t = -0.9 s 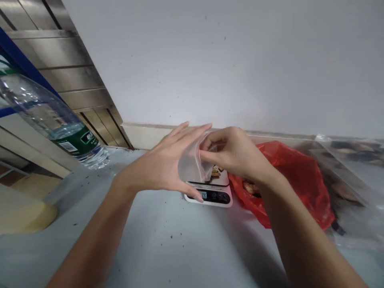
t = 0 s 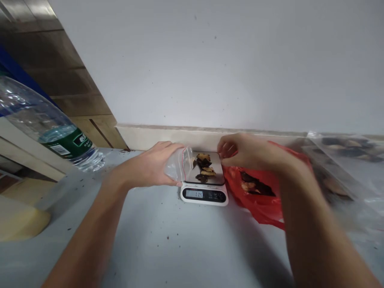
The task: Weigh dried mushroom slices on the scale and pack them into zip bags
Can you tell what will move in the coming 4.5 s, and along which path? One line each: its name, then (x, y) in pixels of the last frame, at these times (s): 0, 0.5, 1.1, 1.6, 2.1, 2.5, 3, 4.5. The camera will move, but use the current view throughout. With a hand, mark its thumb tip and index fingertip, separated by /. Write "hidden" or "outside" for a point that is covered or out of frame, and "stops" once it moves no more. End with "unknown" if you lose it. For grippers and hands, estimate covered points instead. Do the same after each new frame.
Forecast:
left hand: (184, 184)/(186, 151) (173, 184)/(182, 151) (170, 184)/(180, 152) (170, 183)/(180, 152) (171, 183)/(180, 156) (170, 183)/(178, 156) (170, 183)/(180, 156) (170, 185)/(180, 160)
right hand: (229, 164)/(222, 161) (240, 159)/(230, 159) (218, 164)/(211, 156) (214, 158)/(207, 149) (214, 167)/(209, 169) (208, 162)/(208, 168) (210, 155)/(211, 160) (206, 180)/(195, 159)

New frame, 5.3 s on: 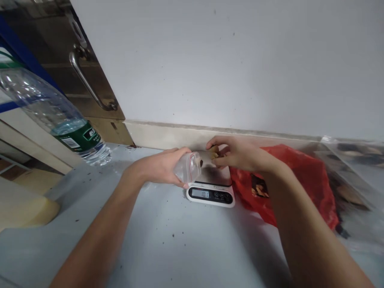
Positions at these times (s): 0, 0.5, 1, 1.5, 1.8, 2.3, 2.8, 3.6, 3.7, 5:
clear zip bag: (187, 168) (189, 159) (175, 164) (184, 157) (210, 168) (210, 161) (208, 160) (210, 171) (209, 172) (206, 163)
bunch of dried mushroom slices: (212, 154) (202, 161) (191, 169) (178, 177) (212, 186) (205, 180) (205, 173) (207, 187) (205, 186) (202, 175)
left hand: (190, 189)/(192, 160) (208, 177)/(198, 147) (181, 179)/(177, 155) (195, 172)/(194, 143) (201, 166)/(200, 151) (198, 158)/(195, 152) (200, 140)/(195, 148) (211, 146)/(206, 158) (211, 147)/(205, 160) (190, 142)/(184, 152)
right hand: (214, 164)/(207, 153) (198, 153)/(200, 142) (203, 161)/(195, 160) (204, 157)/(198, 154) (203, 148)/(215, 149) (217, 140)/(236, 147) (219, 148)/(229, 144) (209, 149)/(218, 160) (208, 150)/(218, 160) (235, 147)/(238, 154)

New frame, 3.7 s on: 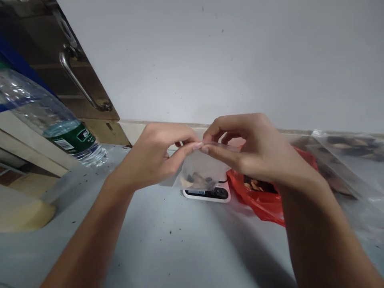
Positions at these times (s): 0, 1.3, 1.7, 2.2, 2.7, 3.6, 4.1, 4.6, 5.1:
clear zip bag: (201, 168) (199, 160) (195, 149) (350, 126) (372, 179) hidden hidden hidden hidden
bunch of dried mushroom slices: (198, 182) (195, 171) (183, 162) hidden hidden hidden hidden hidden hidden
left hand: (202, 144)/(197, 157) (182, 140)/(177, 150) (193, 127)/(194, 136) (252, 132)/(268, 135) (272, 168)/(273, 177) (198, 179)/(201, 163) (206, 183)/(207, 165) (207, 185)/(209, 167) (206, 181)/(206, 165)
right hand: (200, 147)/(209, 156) (227, 143)/(231, 150) (225, 151)/(227, 153) (356, 128)/(302, 110) (353, 178)/(338, 151) (259, 168)/(252, 179) (278, 174)/(262, 181) (265, 176)/(254, 180) (280, 170)/(268, 177)

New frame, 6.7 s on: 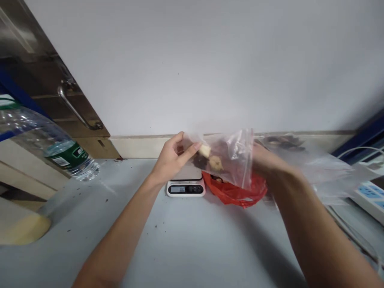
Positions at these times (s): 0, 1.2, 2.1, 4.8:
clear zip bag with red seal line: (222, 158) (207, 160) (202, 161) (219, 130)
left hand: (205, 144)/(193, 148) (212, 168)/(210, 174) (207, 164)/(206, 170) (196, 124)/(195, 127)
right hand: (217, 135)/(210, 157) (205, 164)/(219, 166) (210, 166)/(208, 161) (228, 150)/(231, 152)

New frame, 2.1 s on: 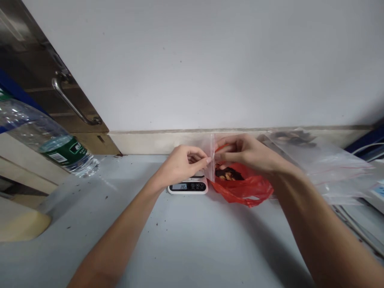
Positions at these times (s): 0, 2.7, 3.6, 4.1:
clear zip bag with red seal line: (205, 158) (225, 124) (150, 177) (154, 178)
left hand: (211, 161)/(210, 167) (199, 117)/(198, 121) (149, 171)/(155, 168) (159, 168)/(164, 162)
right hand: (214, 163)/(212, 158) (235, 146)/(237, 148) (146, 192)/(145, 194) (178, 192)/(169, 190)

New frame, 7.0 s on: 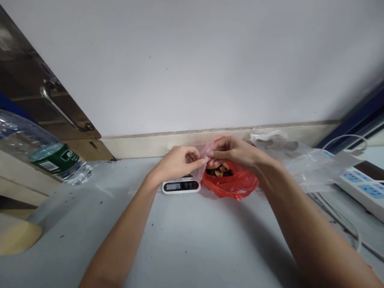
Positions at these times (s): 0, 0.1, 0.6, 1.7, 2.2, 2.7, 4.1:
clear zip bag with red seal line: (198, 161) (199, 160) (193, 155) (224, 135) (215, 148) (220, 148) (142, 176)
left hand: (208, 160)/(201, 167) (207, 160)/(203, 167) (188, 149)/(188, 155) (200, 137)/(196, 130) (214, 133)/(204, 131) (222, 128)/(225, 130) (141, 173)/(135, 173)
right hand: (202, 159)/(211, 163) (200, 159)/(210, 162) (203, 154)/(215, 157) (230, 148)/(223, 113) unknown

